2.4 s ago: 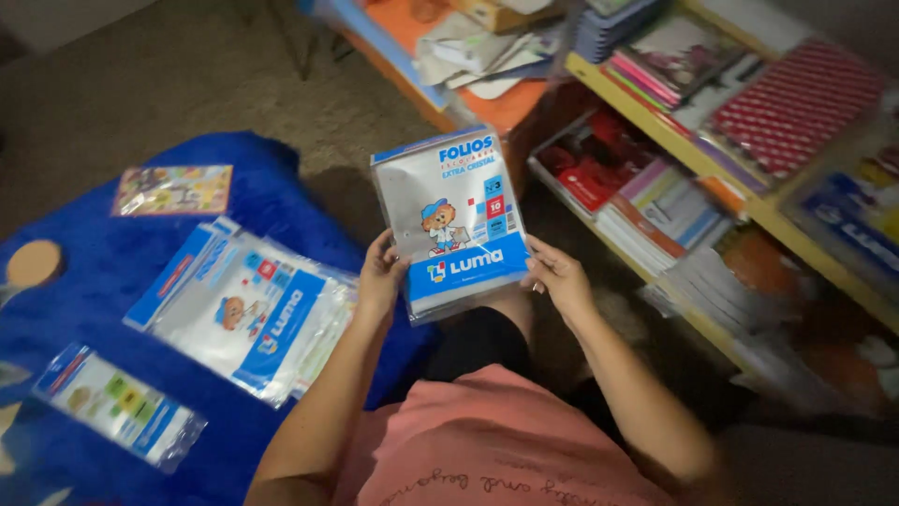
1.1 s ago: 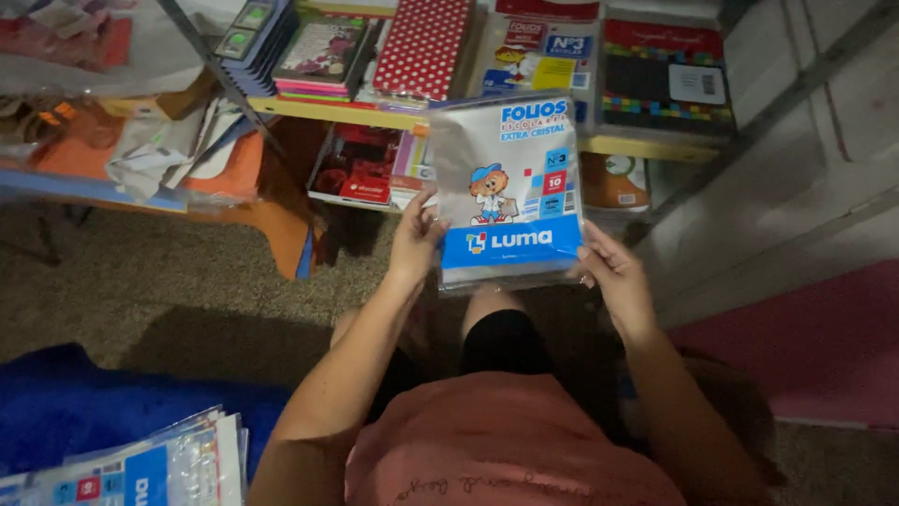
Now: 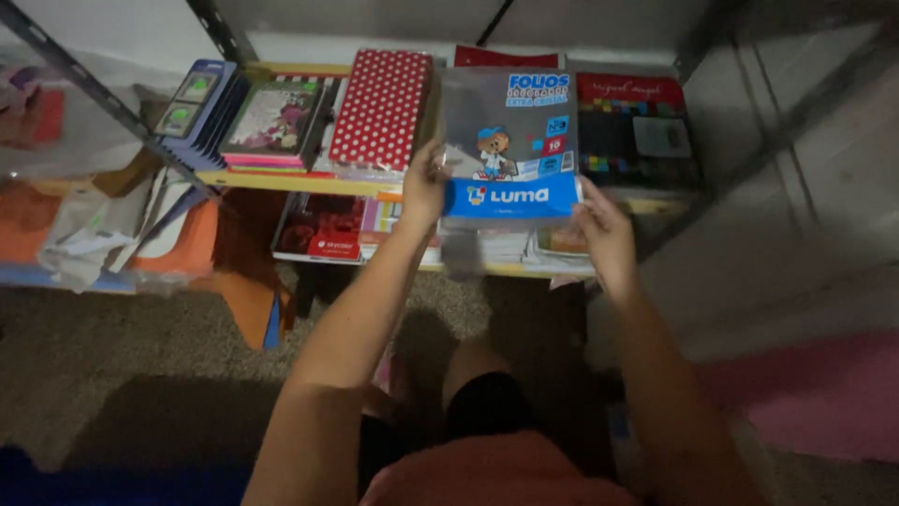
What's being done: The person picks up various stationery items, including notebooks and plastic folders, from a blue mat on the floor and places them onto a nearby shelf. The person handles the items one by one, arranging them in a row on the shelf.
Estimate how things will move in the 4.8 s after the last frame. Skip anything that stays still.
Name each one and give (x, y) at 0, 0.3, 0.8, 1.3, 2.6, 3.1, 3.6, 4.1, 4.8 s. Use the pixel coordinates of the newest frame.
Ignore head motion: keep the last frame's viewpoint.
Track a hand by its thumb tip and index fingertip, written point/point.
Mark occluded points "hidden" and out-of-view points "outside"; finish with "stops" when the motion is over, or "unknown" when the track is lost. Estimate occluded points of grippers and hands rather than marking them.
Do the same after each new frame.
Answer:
blue Luma sheet protector pack: (508, 149) (513, 114) (505, 140) (509, 134) (505, 127) stops
left hand: (451, 170)/(442, 138) (456, 121)/(450, 86) (452, 147)/(455, 115) (483, 159)/(473, 122) (379, 258)/(361, 221) (240, 354)/(198, 323) outside outside outside
right hand: (573, 210)/(580, 179) (573, 162)/(586, 130) (553, 168)/(554, 159) (553, 165)/(563, 149) (478, 232)/(498, 189) (347, 311)/(341, 262) (171, 433)/(125, 394) outside outside

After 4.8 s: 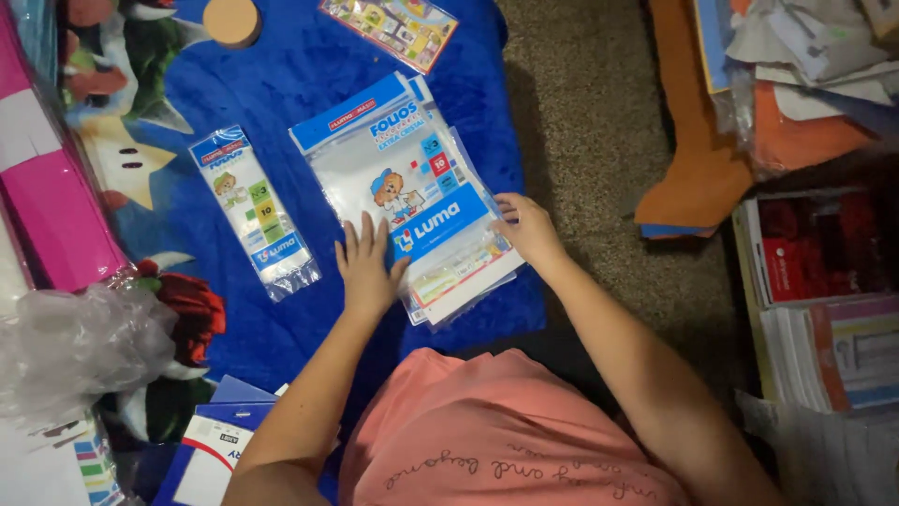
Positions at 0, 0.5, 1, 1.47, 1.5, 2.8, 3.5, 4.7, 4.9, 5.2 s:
blue Luma sheet protector pack: (398, 186) (405, 190) (412, 189) (458, 185) (461, 184) (780, 286) outside outside outside outside
left hand: (410, 259)/(384, 220) (420, 262)/(397, 219) (394, 226)/(370, 209) (421, 225)/(399, 192) (425, 225)/(403, 192) (691, 283)/(704, 238) (894, 419)/outside outside outside outside
right hand: (493, 225)/(495, 198) (486, 221)/(491, 206) (500, 221)/(500, 204) (539, 227)/(541, 208) (543, 228)/(545, 209) (806, 407)/(820, 392) outside outside outside outside

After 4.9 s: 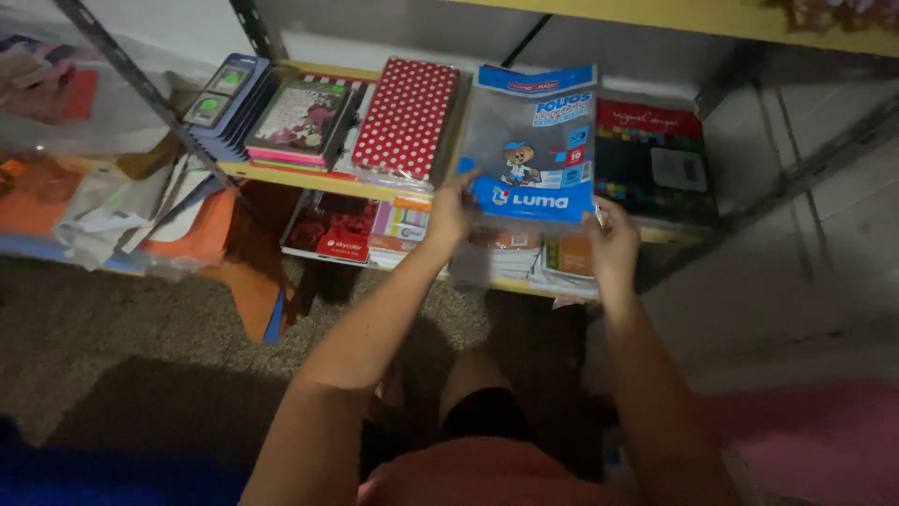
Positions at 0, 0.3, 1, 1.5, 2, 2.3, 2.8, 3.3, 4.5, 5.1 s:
left hand: (471, 201)/(484, 172) (486, 188)/(483, 152) (482, 205)/(474, 161) (478, 226)/(479, 180) (460, 254)/(465, 217) (456, 265)/(458, 228) (436, 295)/(436, 258) (363, 316)/(350, 275) outside outside
right hand: (581, 212)/(589, 199) (573, 194)/(583, 180) (573, 195)/(580, 189) (558, 226)/(570, 211) (538, 265)/(552, 244) (535, 275)/(547, 252) (523, 296)/(533, 272) (460, 292)/(468, 268) (165, 488)/(142, 473) outside

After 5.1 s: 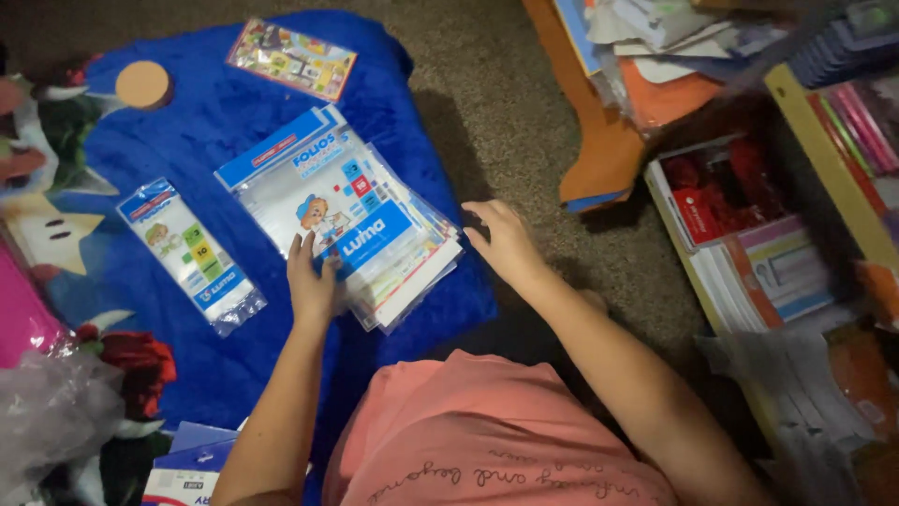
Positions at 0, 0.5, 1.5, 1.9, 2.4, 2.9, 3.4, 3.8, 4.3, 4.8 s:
blue Luma sheet protector pack: (326, 215) (323, 206) (319, 207) (347, 212) (413, 208) (546, 219) (691, 259) (794, 306) (892, 388) outside
left hand: (329, 260)/(311, 232) (312, 256)/(269, 235) (274, 246)/(267, 248) (310, 244)/(288, 235) (363, 224)/(336, 204) (491, 207)/(469, 171) (636, 227)/(627, 180) (743, 267)/(741, 211) (835, 329)/(850, 277) outside
right hand: (467, 231)/(461, 205) (428, 237)/(418, 210) (405, 231)/(406, 209) (418, 224)/(422, 209) (488, 218)/(486, 200) (611, 251)/(617, 229) (746, 321)/(762, 301) (833, 381)/(854, 363) outside outside

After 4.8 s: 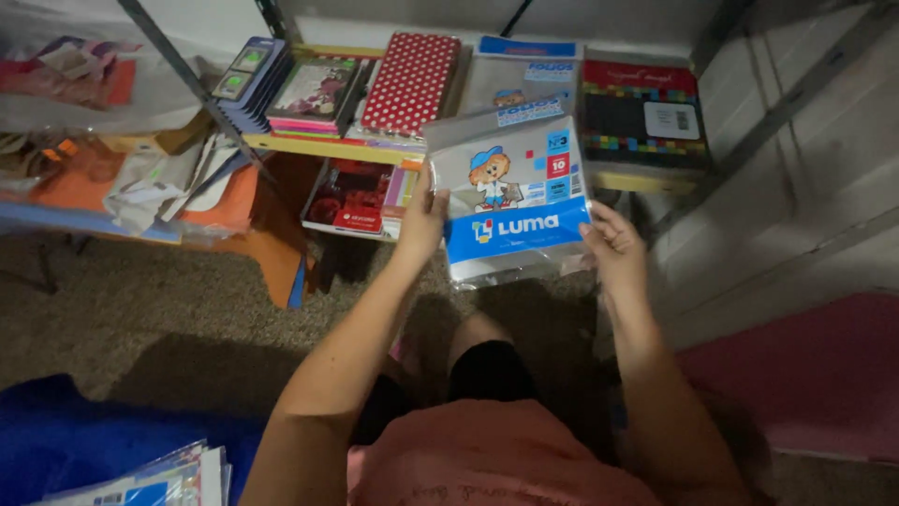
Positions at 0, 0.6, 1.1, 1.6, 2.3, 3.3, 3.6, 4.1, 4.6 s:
blue Luma sheet protector pack: (507, 188) (535, 93) (521, 103) (522, 101) (522, 113) stops
left hand: (449, 190)/(424, 156) (477, 85)/(465, 56) (478, 105)/(483, 80) (504, 109)/(489, 86) (512, 156)/(506, 119) (487, 256)/(479, 218) (476, 268)/(467, 231) (412, 274)/(397, 239) (266, 338)/(239, 313)
right hand: (583, 224)/(589, 204) (595, 132)/(607, 114) (556, 134)/(568, 118) (552, 137)/(563, 128) (541, 165)/(553, 151) (529, 255)/(538, 229) (522, 262)/(529, 237) (472, 256)/(475, 230) (345, 282)/(336, 258)

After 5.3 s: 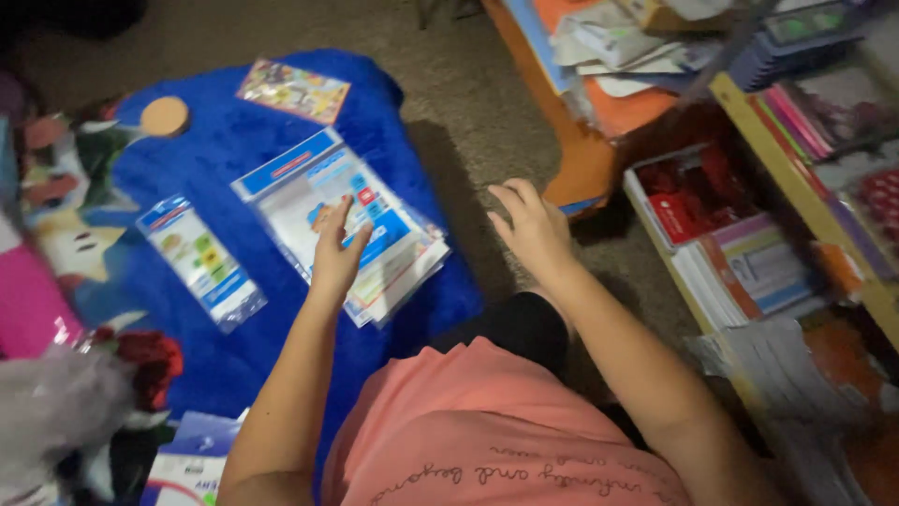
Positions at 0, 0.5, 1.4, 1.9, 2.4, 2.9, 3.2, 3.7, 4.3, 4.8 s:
blue Luma sheet protector pack: (323, 211) (323, 211) (328, 212) (331, 211) (334, 214) (334, 210) (338, 212) (351, 215) (378, 209) (470, 189)
left hand: (369, 226)/(351, 196) (308, 260)/(279, 245) (307, 262)/(297, 261) (304, 263)/(301, 264) (311, 258)/(310, 266) (314, 252)/(316, 261) (310, 254)/(312, 263) (314, 250)/(299, 252) (346, 236)/(331, 217) (427, 209)/(413, 185)
right hand: (494, 214)/(492, 190) (442, 231)/(434, 199) (418, 237)/(416, 216) (411, 243)/(416, 228) (417, 241)/(417, 230) (416, 239)/(417, 224) (422, 237)/(421, 225) (424, 238)/(429, 224) (457, 240)/(451, 222) (542, 247)/(543, 224)

